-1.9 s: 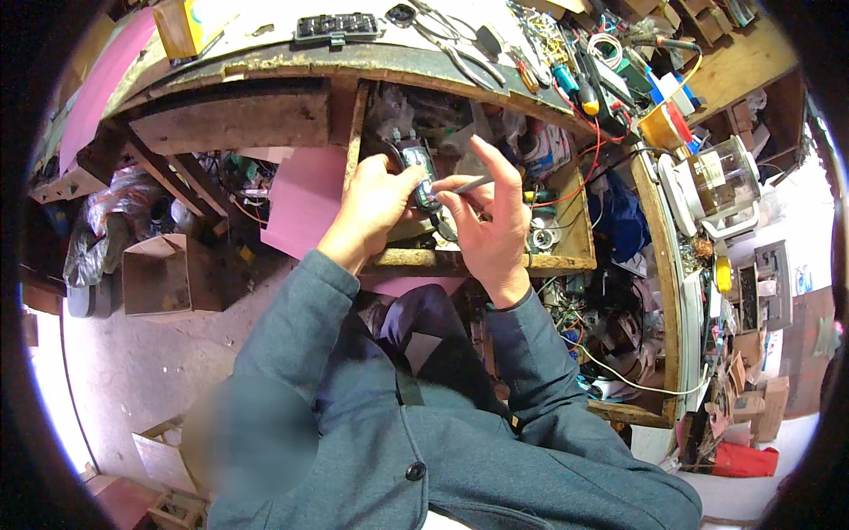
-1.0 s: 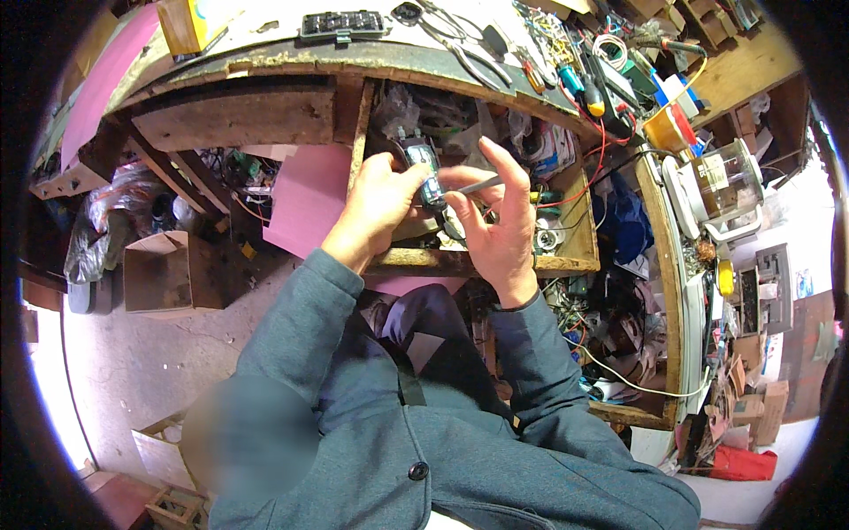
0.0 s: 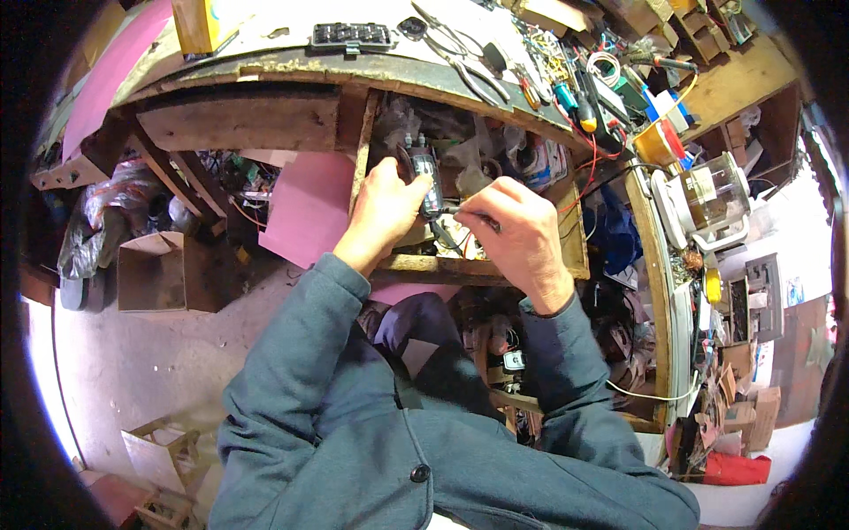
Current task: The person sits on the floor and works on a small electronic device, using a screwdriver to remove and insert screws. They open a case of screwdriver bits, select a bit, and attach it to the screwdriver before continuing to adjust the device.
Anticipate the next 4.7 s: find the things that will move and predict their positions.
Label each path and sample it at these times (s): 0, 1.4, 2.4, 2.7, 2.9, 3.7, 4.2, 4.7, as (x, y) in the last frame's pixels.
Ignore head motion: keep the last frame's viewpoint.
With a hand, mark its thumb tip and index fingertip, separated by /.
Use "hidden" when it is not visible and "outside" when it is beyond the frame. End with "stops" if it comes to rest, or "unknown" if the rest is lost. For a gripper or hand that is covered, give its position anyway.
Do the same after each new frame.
thin metal screwdriver tool: (478, 216) (439, 202) hidden hidden hidden hidden (445, 200) (446, 210)
right hand: (467, 217)/(477, 213) (442, 209)/(459, 211) (451, 227)/(458, 219) (437, 206)/(453, 209) (446, 208)/(451, 199) (445, 225)/(448, 214) (466, 213)/(467, 210) (468, 218)/(467, 214)

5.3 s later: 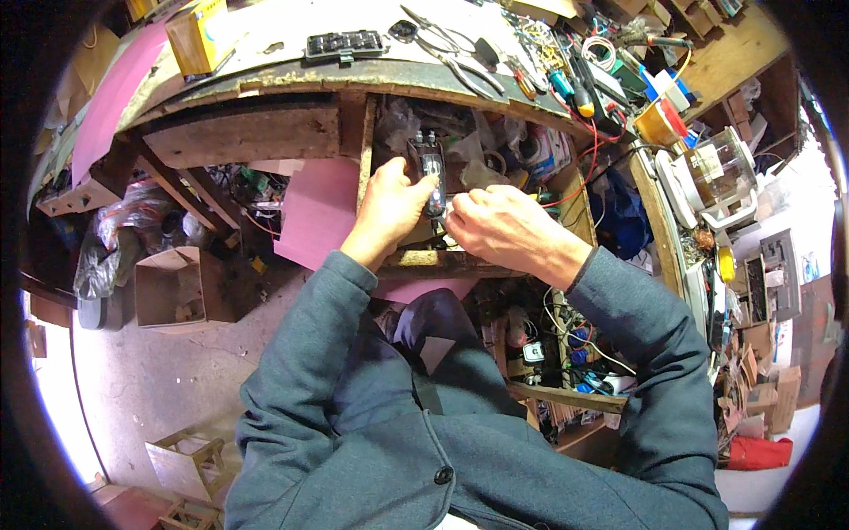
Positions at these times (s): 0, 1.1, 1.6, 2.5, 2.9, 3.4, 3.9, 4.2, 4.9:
thin metal screwdriver tool: (448, 211) hidden hidden hidden hidden hidden hidden hidden (454, 165)
right hand: (461, 230)/(468, 221) (462, 178)/(461, 175) (465, 178)/(465, 177) (454, 189)/(463, 184) (469, 180)/(466, 176) (477, 179)/(465, 173) (477, 185)/(471, 180) (470, 189)/(475, 183) (464, 173)/(462, 165)

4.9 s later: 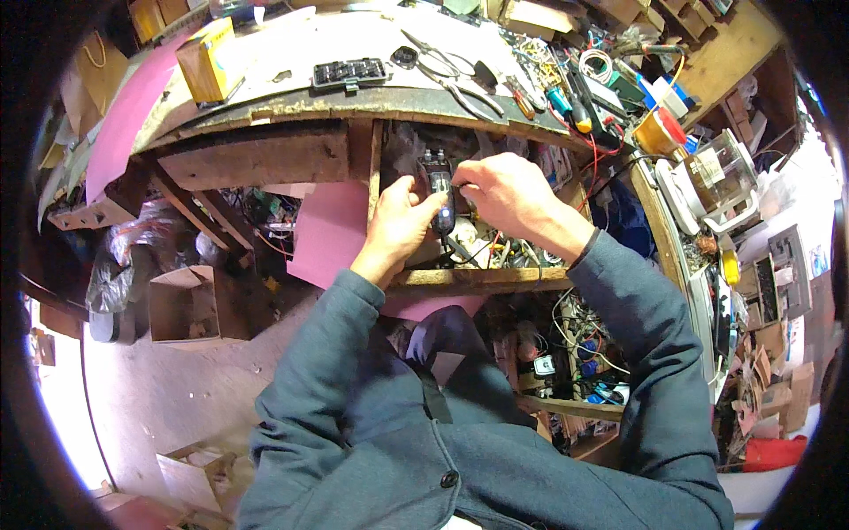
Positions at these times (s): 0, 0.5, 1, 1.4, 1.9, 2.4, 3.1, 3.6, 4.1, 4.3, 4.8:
black electric shaver body with exposed circuit board: (439, 192) (433, 188) (429, 191) (431, 194) (428, 191) (420, 181) (421, 181) (423, 183) (426, 183) (426, 186) (422, 178)
thin metal screwdriver tool: (459, 187) (476, 176) (469, 185) (469, 194) (472, 195) (453, 184) (445, 202) (524, 103) hidden hidden hidden
glossy dark plastic shaver cover: (528, 90) (528, 90) (528, 90) (528, 90) (528, 90) (528, 90) (528, 90) (528, 90) (528, 90) (541, 73) (466, 151)
left hand: (442, 198)/(434, 193) (432, 191)/(431, 185) (424, 194)/(429, 187) (426, 195)/(433, 189) (421, 191)/(426, 184) (415, 185)/(417, 178) (419, 189)/(419, 183) (422, 190)/(423, 185) (422, 190)/(425, 185) (424, 190)/(424, 185) (425, 184)/(427, 177)
right hand: (469, 194)/(467, 186) (478, 187)/(475, 174) (469, 194)/(466, 184) (472, 201)/(465, 190) (469, 202)/(466, 189) (457, 197)/(451, 183) (446, 218)/(443, 204) (529, 121)/(530, 116) (541, 103)/(543, 105) (552, 96)/(550, 92) (496, 169)/(487, 163)

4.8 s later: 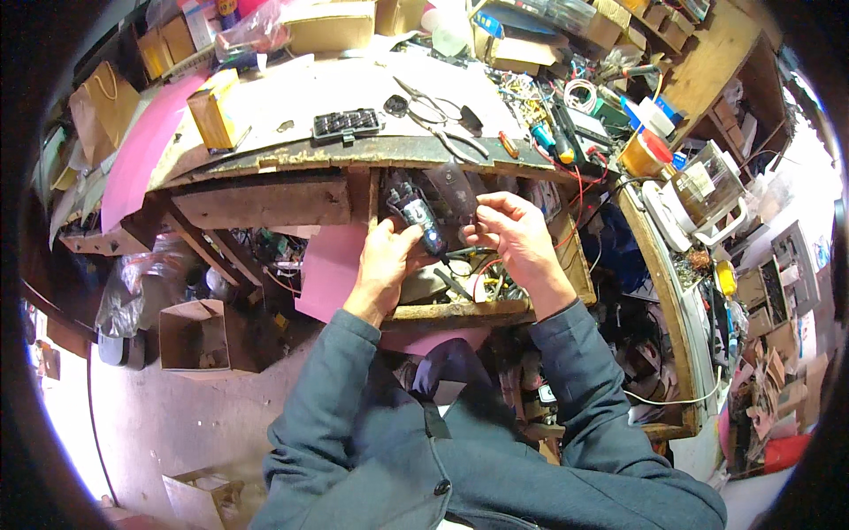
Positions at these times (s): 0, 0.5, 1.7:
glossy dark plastic shaver cover: (454, 193) (435, 214) (427, 219)
right hand: (483, 208)/(475, 203) (466, 226)/(459, 218) (432, 247)/(447, 212)

